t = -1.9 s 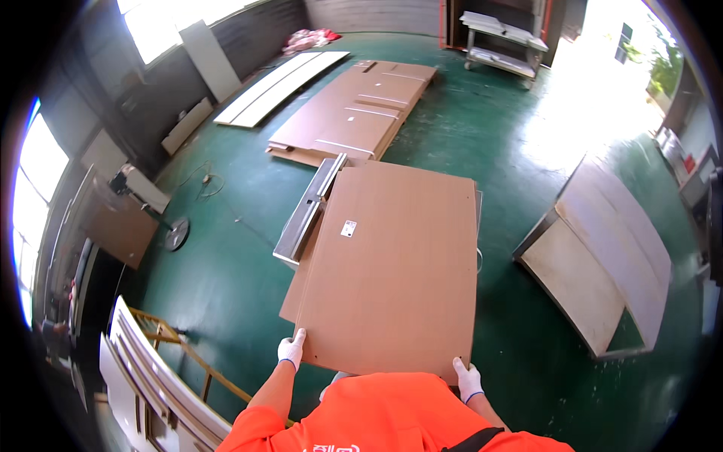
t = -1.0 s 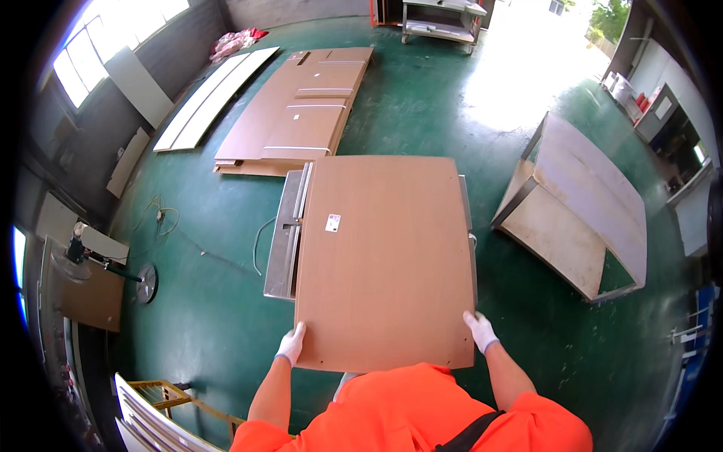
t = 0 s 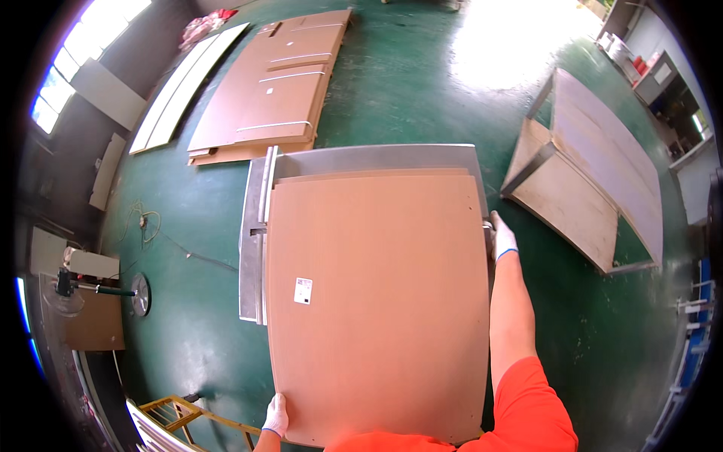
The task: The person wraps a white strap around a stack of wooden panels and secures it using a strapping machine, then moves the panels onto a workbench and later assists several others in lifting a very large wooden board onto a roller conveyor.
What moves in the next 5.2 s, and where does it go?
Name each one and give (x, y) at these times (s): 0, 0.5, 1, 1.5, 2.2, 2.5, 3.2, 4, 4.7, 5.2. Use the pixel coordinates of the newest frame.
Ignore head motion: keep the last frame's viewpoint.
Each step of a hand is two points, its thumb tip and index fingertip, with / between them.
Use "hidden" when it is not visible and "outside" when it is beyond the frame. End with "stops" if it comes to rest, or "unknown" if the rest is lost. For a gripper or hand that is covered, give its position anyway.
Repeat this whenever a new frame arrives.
stack of brown wooden panels: (378, 305) (373, 294) (373, 294) (373, 294) (373, 294) (373, 294) (373, 294) (373, 294) (372, 295) (383, 286)
white plastic strap: (488, 226) (493, 164) (341, 213) (353, 219) (388, 216) (400, 188) (327, 214) (344, 218) (369, 214) (370, 211)
left hand: (279, 394)/(286, 393) (309, 340)/(286, 322) (374, 255)/(373, 234) (334, 221)/(329, 208) (336, 218)/(332, 206) (338, 216)/(332, 201) (230, 207)/(226, 199) (269, 224)/(267, 219) (311, 407)/(306, 396) (292, 406)/(315, 398)
right hand: (498, 215)/(486, 227) (478, 184)/(476, 190) (385, 214)/(380, 200) (389, 216)/(387, 203) (501, 207)/(511, 211) (506, 161)/(517, 168) (413, 220)/(419, 208) (410, 222)/(421, 206) (441, 274)/(471, 256) (489, 371)/(485, 375)

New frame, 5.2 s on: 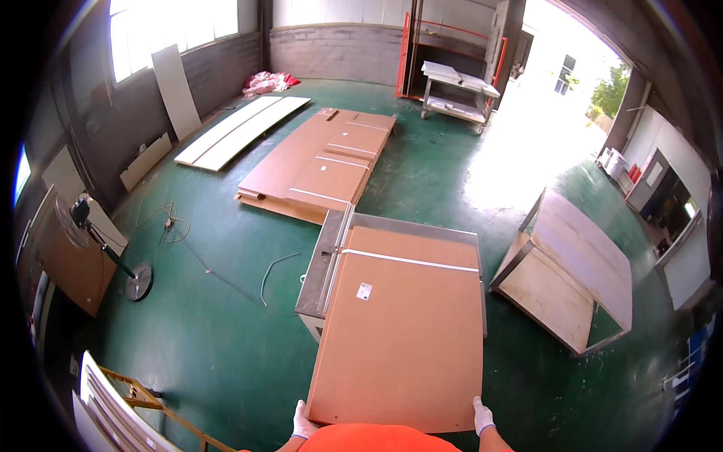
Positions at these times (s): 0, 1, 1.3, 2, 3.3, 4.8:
stack of brown wooden panels: (404, 319) (404, 311) (408, 268) (409, 231) (413, 219) (413, 219)
white plastic strap: (410, 261) (412, 241) (414, 206) (417, 177) stops
white plastic strap: hidden hidden hidden (484, 283) (533, 292) (353, 229)
left hand: (302, 401)/(324, 400) (331, 384)/(340, 384) (355, 326)/(353, 328) (390, 269)/(380, 259) (398, 269)/(389, 250) (282, 209)/(282, 206)
right hand: (478, 398)/(472, 409) (488, 375)/(483, 380) (486, 319)/(482, 326) (470, 279)/(475, 288) (599, 254)/(599, 256) (414, 261)/(416, 251)

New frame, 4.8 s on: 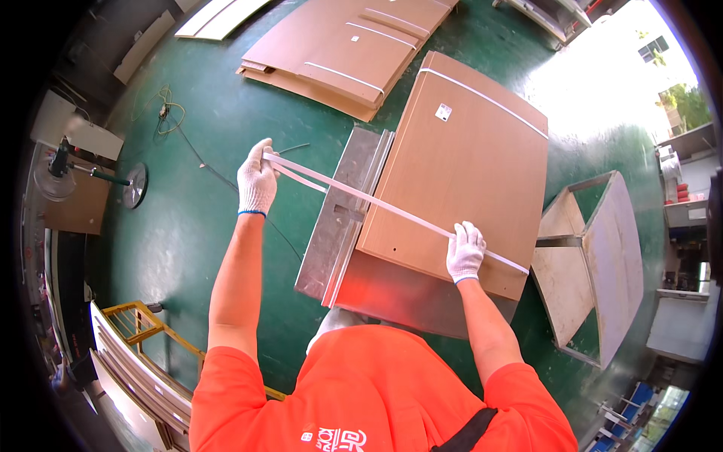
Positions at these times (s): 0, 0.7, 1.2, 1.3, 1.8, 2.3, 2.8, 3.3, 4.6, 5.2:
white plastic strap: (378, 203) (408, 184) (422, 193) (405, 226) (465, 249) stops
left hand: (268, 150)/(271, 139) (321, 188)/(324, 188) (273, 265)/(265, 261) (260, 304)/(257, 303) (233, 341)/(235, 342) (197, 260)/(198, 261) (220, 190)/(223, 192) (236, 219)/(238, 223) (239, 224)/(242, 229) (314, 152)/(317, 155)
right hand: (453, 237)/(458, 226) (453, 237)/(458, 226) (438, 240)/(458, 218) (431, 238)/(454, 214) (430, 226)/(462, 217) (430, 219)/(464, 226) (444, 234)/(467, 256) (456, 216)/(465, 243) (457, 218)/(463, 237) (423, 249)/(441, 264)

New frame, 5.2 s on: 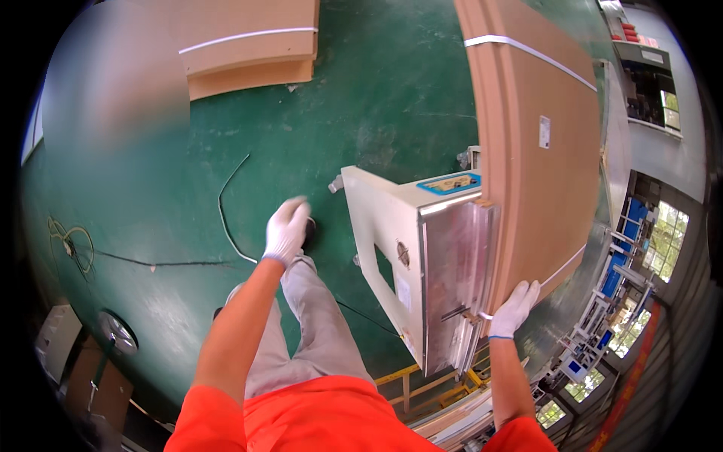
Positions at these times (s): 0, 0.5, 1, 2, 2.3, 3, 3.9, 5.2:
stack of brown wooden panels: (544, 158) (544, 158) (544, 158) (544, 158) (544, 158) (559, 149) outside hidden
white plastic strap: (540, 55) (540, 55) (540, 55) (540, 55) (540, 55) (525, 64) outside hidden
white plastic strap: (561, 268) (561, 268) (561, 268) (561, 268) (561, 268) (560, 268) (666, 68) hidden
left hand: (310, 209)/(309, 203) (481, 182)/(478, 183) (477, 193)/(471, 193) (435, 166)/(431, 165) outside (505, 37)/(471, 34) unknown
right hand: (529, 285)/(540, 282) (528, 302)/(541, 297) (516, 307)/(537, 297) (508, 297)/(528, 298) (500, 293)/(515, 308) (539, 286)/(523, 285) (614, 79)/(603, 76) unknown

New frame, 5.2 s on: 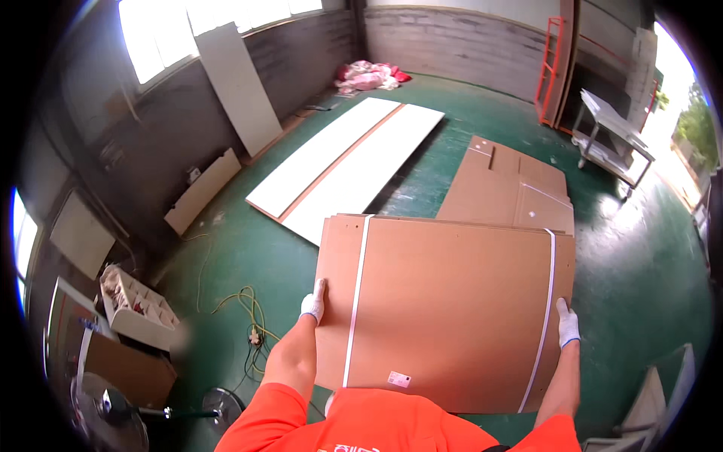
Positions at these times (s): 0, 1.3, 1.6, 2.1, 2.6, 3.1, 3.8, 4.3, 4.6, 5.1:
stack of brown wooden panels: (443, 311) (398, 296) (423, 289) (453, 296) (453, 296) (451, 298) (454, 297) (460, 282) stops
white plastic strap: (357, 299) (427, 247) (449, 246) (473, 256) (477, 256) (476, 256) (478, 254) (479, 235) stops
white plastic strap: (547, 316) (386, 355) (406, 340) (434, 335) (430, 342) (427, 342) (427, 345) (439, 328) stops
left hand: (323, 278)/(321, 297) (419, 239)/(408, 231) (448, 237)/(438, 229) (450, 239)/(448, 229) (410, 265)/(405, 272) (412, 265)/(408, 273) (394, 284)/(389, 286) (378, 289)/(371, 290) (403, 301)/(400, 302) (428, 303)/(429, 301)
right hand: (561, 296)/(563, 298) (388, 371)/(372, 377) (403, 358)/(391, 362) (413, 346)/(401, 356) (423, 348)/(414, 355) (423, 345)/(413, 354) (403, 332)/(398, 343) (403, 357)/(399, 360) (387, 391)/(380, 390) (308, 362)/(304, 359)

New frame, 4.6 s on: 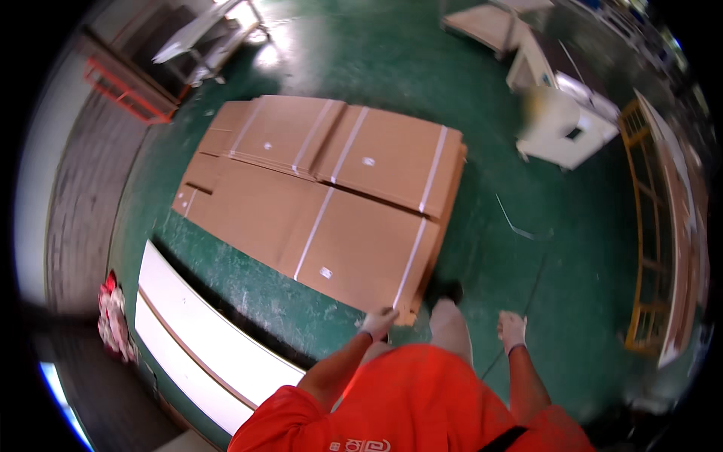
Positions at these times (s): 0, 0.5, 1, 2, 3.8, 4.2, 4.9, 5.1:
left hand: (397, 311)/(394, 312) (393, 281)/(388, 279) (573, 282)/(572, 283) (710, 262)/(706, 270) unknown
right hand: (502, 314)/(502, 321) (473, 389)/(469, 392) (516, 407)/(517, 402) (563, 366)/(558, 371) (635, 271)/(633, 276) (640, 258)/(637, 262) (643, 211)/(640, 216) (648, 191)/(643, 198)

